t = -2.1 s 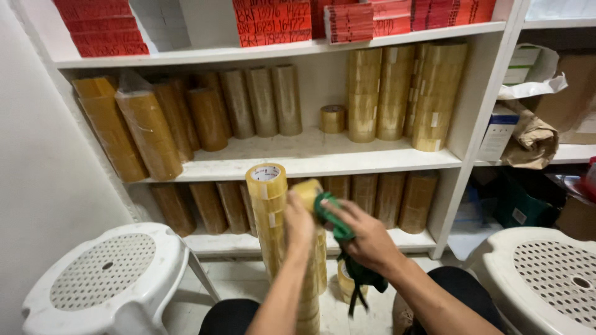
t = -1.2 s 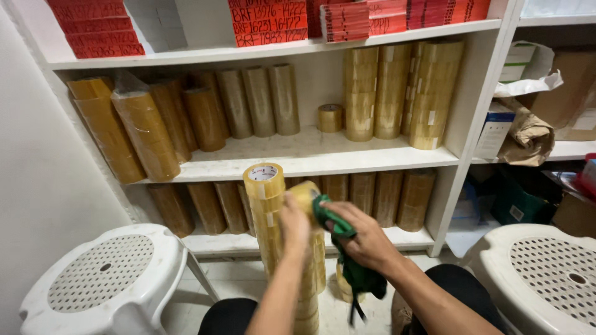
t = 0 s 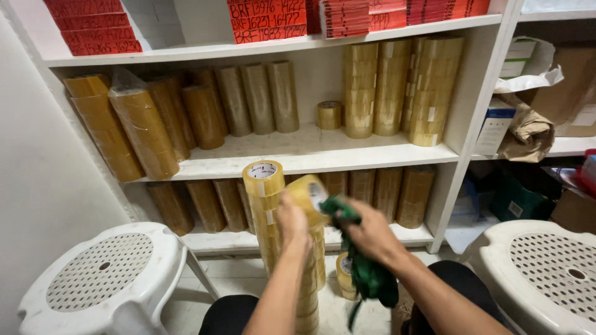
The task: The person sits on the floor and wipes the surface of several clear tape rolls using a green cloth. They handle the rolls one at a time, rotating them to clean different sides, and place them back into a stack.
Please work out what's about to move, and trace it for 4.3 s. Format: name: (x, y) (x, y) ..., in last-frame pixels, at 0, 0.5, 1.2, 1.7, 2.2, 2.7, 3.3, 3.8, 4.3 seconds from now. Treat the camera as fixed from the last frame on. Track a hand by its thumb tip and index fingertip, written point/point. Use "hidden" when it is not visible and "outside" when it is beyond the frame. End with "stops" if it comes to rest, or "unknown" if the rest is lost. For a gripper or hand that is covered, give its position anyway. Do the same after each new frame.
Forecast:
clear tape roll: (306, 197) (306, 201) (323, 212) (332, 213) (324, 213) (325, 214) (325, 213) (335, 215) (327, 214)
green cloth: (359, 251) (360, 254) (354, 232) (364, 235) (357, 235) (354, 236) (351, 239) (365, 238) (353, 235)
left hand: (290, 190)/(307, 201) (290, 194)/(306, 205) (317, 194)/(328, 209) (317, 191)/(326, 214) (305, 192)/(321, 212) (308, 194)/(319, 213) (310, 190)/(317, 214) (323, 192)/(328, 215) (315, 191)/(321, 214)
right hand: (340, 221)/(336, 201) (341, 227)/(334, 203) (343, 201)/(343, 182) (352, 206)/(347, 183) (338, 212)/(335, 194) (339, 212)/(337, 194) (333, 220)/(332, 202) (353, 200)/(355, 184) (337, 218)/(337, 194)

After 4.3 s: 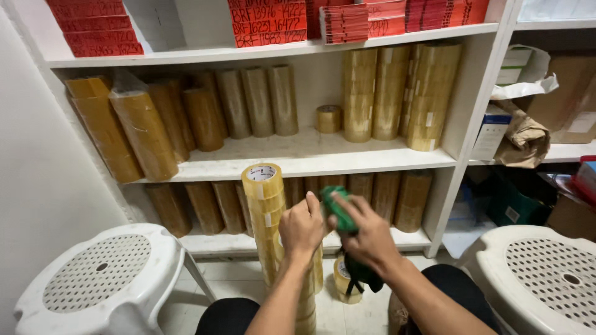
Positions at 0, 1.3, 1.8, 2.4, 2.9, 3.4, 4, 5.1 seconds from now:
green cloth: (348, 237) (344, 224) (341, 230) (348, 217) (339, 228) (345, 222) (349, 218) (346, 225)
right hand: (332, 221)/(332, 196) (344, 234)/(335, 192) (347, 241)/(329, 192) (352, 231)/(339, 186) (345, 238)/(326, 194) (351, 233)/(334, 190) (356, 227)/(339, 186) (352, 235)/(332, 192)

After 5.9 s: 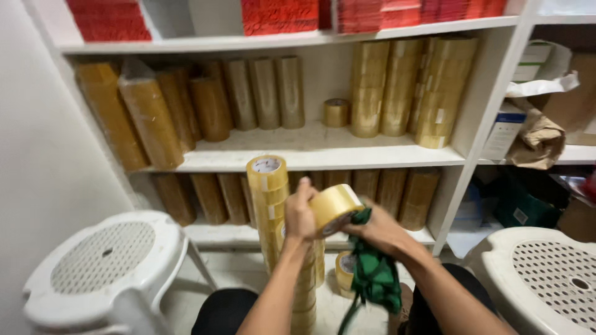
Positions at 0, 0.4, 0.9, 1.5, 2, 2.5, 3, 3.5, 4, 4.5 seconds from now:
clear tape roll: (334, 208) (336, 207) (328, 212) (324, 209) (320, 210) (324, 207) (324, 207) (321, 207) (331, 202) (320, 216)
green cloth: (372, 262) (369, 241) (346, 210) (342, 205) (336, 211) (339, 208) (340, 211) (336, 217) (357, 266) (335, 211)
left hand: (306, 183)/(323, 206) (305, 182)/(327, 201) (318, 191)/(322, 214) (308, 187)/(316, 208) (304, 186)/(314, 206) (312, 185)/(315, 209) (311, 186)/(315, 208) (316, 184)/(319, 209) (306, 173)/(318, 196) (323, 191)/(322, 209)
right hand: (337, 232)/(338, 207) (352, 210)/(356, 179) (354, 228)/(339, 182) (352, 222)/(336, 179) (349, 233)/(328, 186) (348, 228)/(334, 180) (350, 230)/(333, 185) (345, 237)/(332, 189) (330, 220)/(333, 208) (341, 231)/(333, 189)

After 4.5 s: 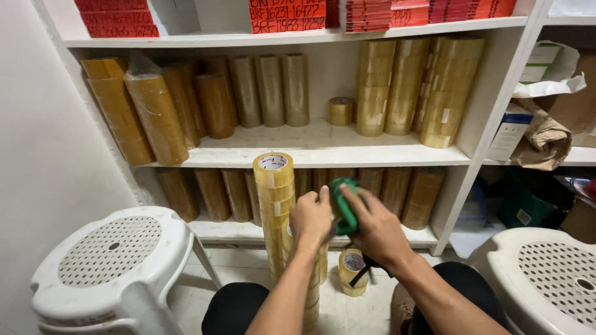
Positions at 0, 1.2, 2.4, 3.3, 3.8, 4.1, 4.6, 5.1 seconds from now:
clear tape roll: (329, 215) (330, 207) (351, 182) (315, 193) (317, 193) (339, 195) (335, 196) (345, 199)
green cloth: (344, 210) (346, 213) (371, 238) (364, 251) (364, 245) (375, 240) (371, 239) (380, 244)
left hand: (332, 191)/(331, 209) (318, 182)/(327, 202) (376, 199)/(337, 174) (310, 172)/(298, 166) (315, 178)/(305, 166) (341, 183)/(333, 165) (338, 182)/(327, 168) (348, 188)/(342, 179)
right hand: (349, 230)/(343, 188) (352, 228)/(343, 187) (366, 200)/(386, 178) (342, 209)/(335, 200) (343, 210)/(336, 197) (365, 191)/(362, 180) (362, 195)/(366, 181) (371, 184)/(370, 194)

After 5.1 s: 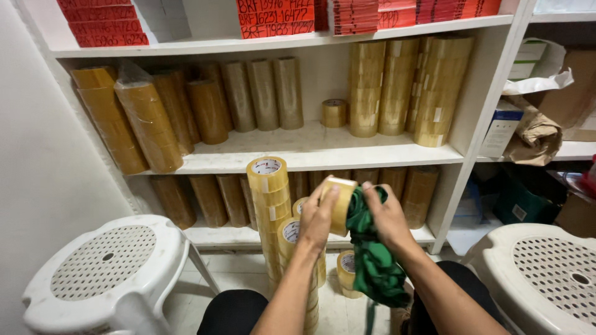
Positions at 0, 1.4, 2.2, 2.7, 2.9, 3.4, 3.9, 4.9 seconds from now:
clear tape roll: (337, 204) (323, 204) (350, 185) (354, 185) (363, 181) (362, 178) (360, 182) (357, 184)
green cloth: (373, 248) (343, 222) (357, 225) (353, 223) (371, 220) (362, 217) (358, 221) (362, 223)
left hand: (339, 193)/(334, 183) (337, 191)/(306, 191) (338, 195)/(336, 191) (342, 196)/(343, 196) (334, 186)/(344, 189) (328, 183)/(338, 190) (336, 176)/(364, 203) (332, 176)/(341, 182)
right hand: (363, 187)/(363, 197) (348, 242)/(338, 216) (336, 217)/(347, 197) (334, 215)/(341, 201) (357, 204)/(351, 213) (346, 202)/(354, 193) (336, 213)/(344, 201) (342, 212)/(348, 197)

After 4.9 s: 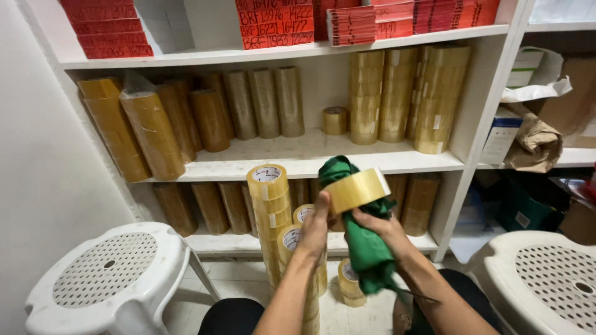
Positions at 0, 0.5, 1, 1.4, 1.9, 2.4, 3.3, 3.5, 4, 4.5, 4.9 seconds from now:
clear tape roll: (357, 190) (361, 188) (350, 189) (351, 190) (348, 188) (366, 179) (356, 192) (362, 182) (360, 185) (352, 186) (347, 187)
green cloth: (362, 229) (359, 225) (353, 230) (353, 231) (363, 231) (375, 220) (360, 234) (372, 224) (361, 226) (356, 231) (353, 231)
left hand: (331, 182)/(341, 188) (335, 190)/(338, 195) (327, 191)/(354, 186) (341, 196)/(349, 219) (313, 184)/(346, 194) (333, 190)/(340, 199) (328, 180)/(353, 189) (338, 188)/(350, 200) (331, 185)/(345, 195) (330, 184)/(341, 184) (353, 183)/(358, 190)
right hand: (342, 218)/(348, 203) (341, 214)/(349, 205) (331, 219)/(340, 208) (333, 219)/(339, 207) (339, 213)/(337, 216) (360, 203)/(356, 205) (337, 214)/(344, 207) (361, 201)/(354, 214) (337, 206)/(352, 202) (333, 209)/(342, 205) (333, 206)/(341, 203)

